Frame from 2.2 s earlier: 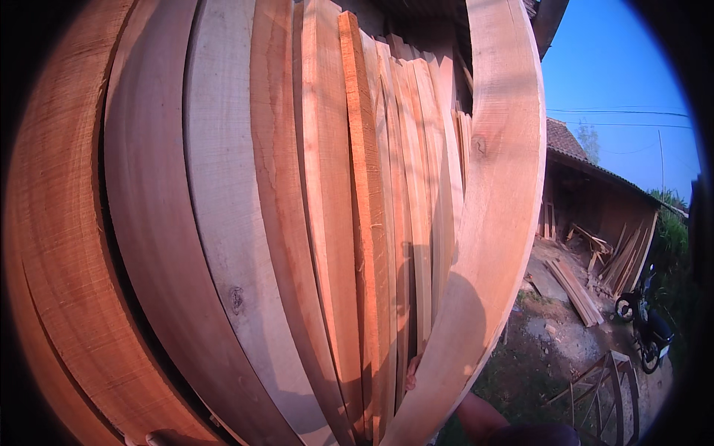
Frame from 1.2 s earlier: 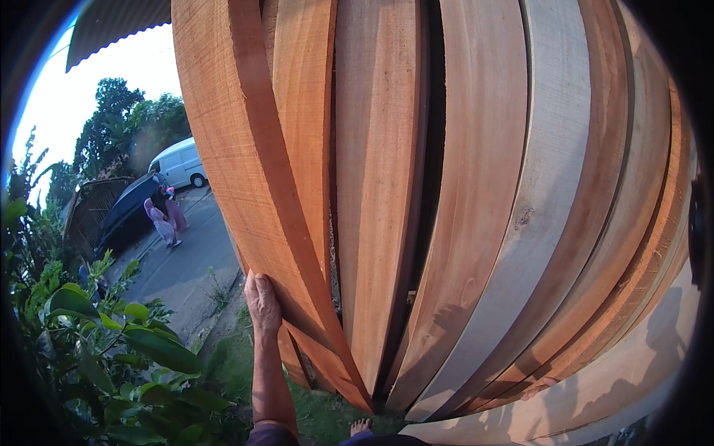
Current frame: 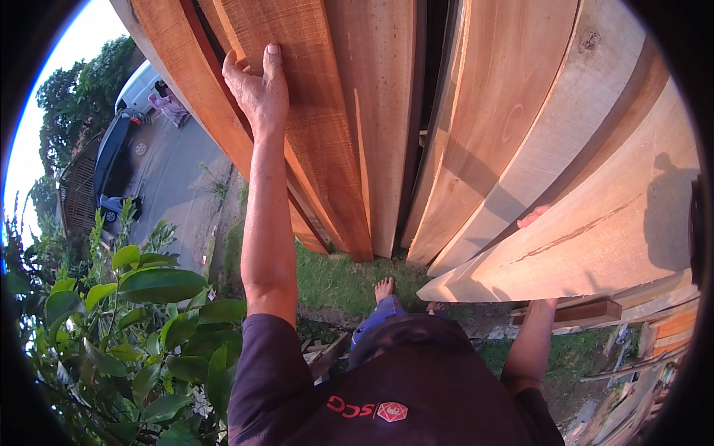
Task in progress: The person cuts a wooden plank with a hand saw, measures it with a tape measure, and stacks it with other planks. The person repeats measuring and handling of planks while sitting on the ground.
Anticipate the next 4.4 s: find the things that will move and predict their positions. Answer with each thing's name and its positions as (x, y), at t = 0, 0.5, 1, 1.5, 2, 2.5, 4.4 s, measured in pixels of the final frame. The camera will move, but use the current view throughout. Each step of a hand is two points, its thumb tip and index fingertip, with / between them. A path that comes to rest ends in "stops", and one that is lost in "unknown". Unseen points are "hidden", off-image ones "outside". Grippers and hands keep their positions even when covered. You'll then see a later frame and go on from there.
pale wide plank: (608, 229) (547, 120) (445, 37) outside outside stops
orange rough-sawn wide plank: (296, 84) (261, 24) stops
smooth pinkish-brown plank: (502, 100) (502, 100) (502, 100) (502, 100) (502, 100) (502, 100) (263, 84)
grey-white plank with a knot: (591, 56) (591, 56) (591, 56) (591, 56) (591, 56) (591, 56) (639, 156)
left hand: (274, 48)/(239, 58) (525, 275)/(457, 193) (418, 132)/(355, 33) (339, 77)/(335, 50) (363, 76)/(313, 53) (486, 87)/(444, 55) (178, 94)/(204, 93)
right hand: (578, 238)/(544, 211) (554, 220)/(521, 200) (509, 166)/(480, 134) (426, 117)/(425, 106) (554, 172)/(565, 154) (546, 158)/(564, 146) (598, 230)/(582, 227)

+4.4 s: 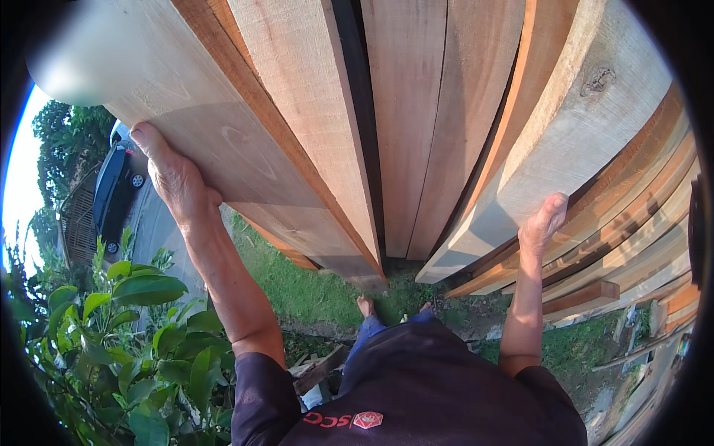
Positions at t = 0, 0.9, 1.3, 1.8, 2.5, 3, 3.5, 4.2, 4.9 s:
smooth pinkish-brown plank: (201, 111) outside (204, 9) stops
grey-white plank with a knot: (586, 100) (571, 8) (568, 3) (573, 25) (579, 69) stops
thick weathered pale plank: (404, 111) (404, 111) outside outside (446, 80) (450, 108) (411, 18) (255, 31) (380, 50)
left hand: (135, 128)/(164, 123) (306, 127)/(274, 108) (422, 75)/(367, 60) (404, 86)/(374, 81) (394, 160)/(377, 134) (375, 86)/(434, 93) (398, 87)/(439, 84) (374, 186)/(240, 141) (331, 44)/(357, 30)
right hand: (558, 195)/(544, 198) (523, 145)/(549, 138) (520, 148)/(546, 140) unknown

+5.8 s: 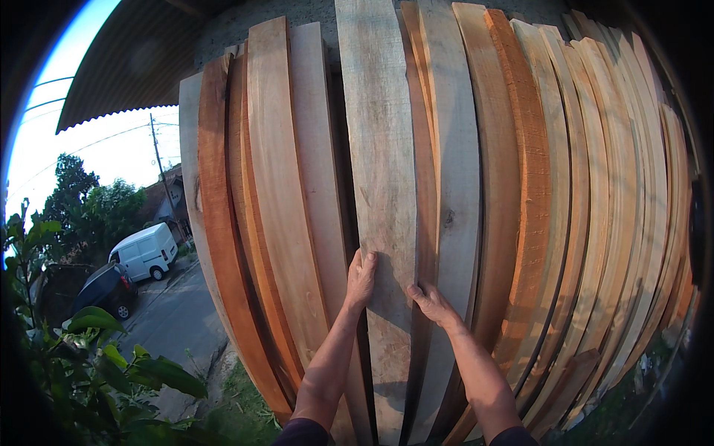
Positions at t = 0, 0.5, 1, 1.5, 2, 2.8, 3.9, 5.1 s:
thick weathered pale plank: (385, 212) (373, 281) (314, 384) (349, 391) (497, 401) (511, 357) (441, 394) (423, 444)
left hand: (371, 251)/(372, 244) (351, 271)/(347, 256) (226, 310)/(229, 282) (232, 262)/(244, 236) (331, 258)/(346, 233) (490, 358)/(484, 334) (358, 379)/(383, 366) (339, 374)/(352, 374)
right hand: (412, 288)/(405, 277) (415, 331)/(406, 319) (360, 424)/(377, 403) (371, 432)/(390, 413) (518, 443)/(536, 426) (491, 422)/(502, 423) (480, 444)/(480, 424) outside

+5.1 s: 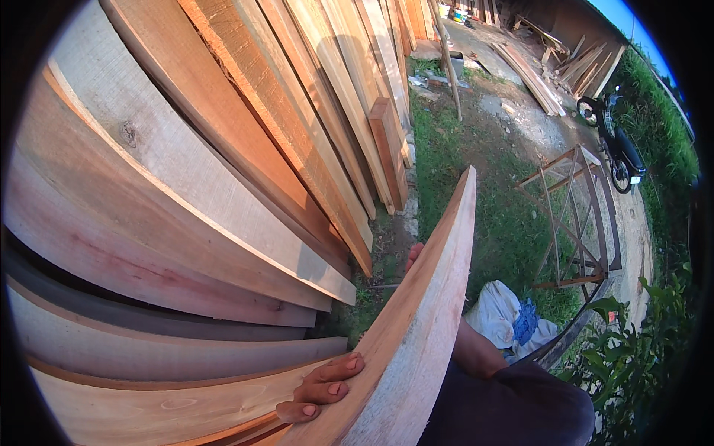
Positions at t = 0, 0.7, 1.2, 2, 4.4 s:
thick weathered pale plank: (418, 312) (344, 83) outside (560, 4) (522, 37)
left hand: (312, 419)/(316, 403) (311, 84)/(259, 53) unknown
right hand: (446, 257)/(425, 246) (447, 158)/(422, 164) (460, 91)/(491, 67) (552, 51)/(564, 28) outside

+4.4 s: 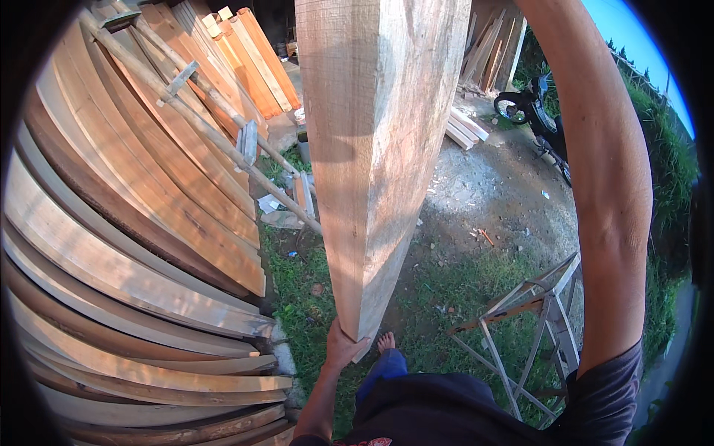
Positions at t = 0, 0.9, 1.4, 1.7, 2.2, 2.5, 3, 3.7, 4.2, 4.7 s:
thick weathered pale plank: (374, 145) (333, 98) (373, 94) (384, 101) (394, 90) (400, 71) (406, 66) (403, 57) (401, 55) (394, 61)
left hand: (369, 341)/(343, 314) (366, 263)/(342, 263) (362, 200)/(339, 201) (353, 165)/(337, 161) (340, 75)/(332, 63) (330, 51)/(329, 40) (361, 37)/(363, 35) (372, 37)/(374, 34) (354, 33)/(359, 30) (362, 40)/(363, 44)

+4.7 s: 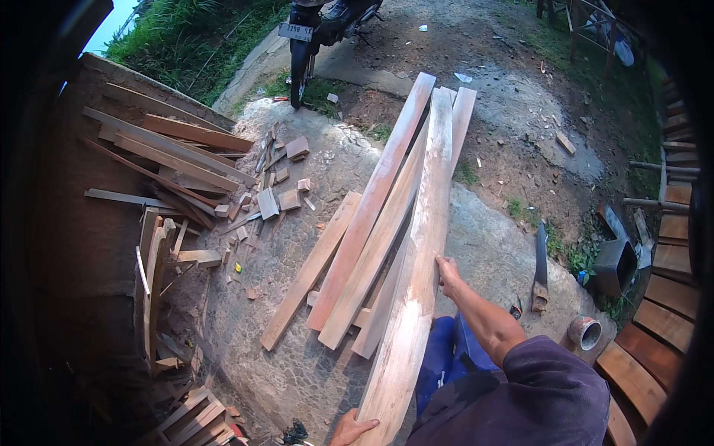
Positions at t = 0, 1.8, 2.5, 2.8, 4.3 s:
thick weathered pale plank: (418, 273) (385, 307) (396, 287) (390, 332) (390, 332)
black and orange tape measure: (515, 312) (515, 312) (516, 310) (507, 317) (412, 392)
left hand: (377, 422)/(368, 412) (375, 347)/(360, 340) (354, 382)/(344, 379) (425, 365)/(420, 359) (402, 389)/(404, 379)
right hand: (437, 256)/(440, 260) (482, 337)/(487, 330) (517, 302)/(531, 293) (511, 303)/(519, 294) (408, 388)/(406, 381)

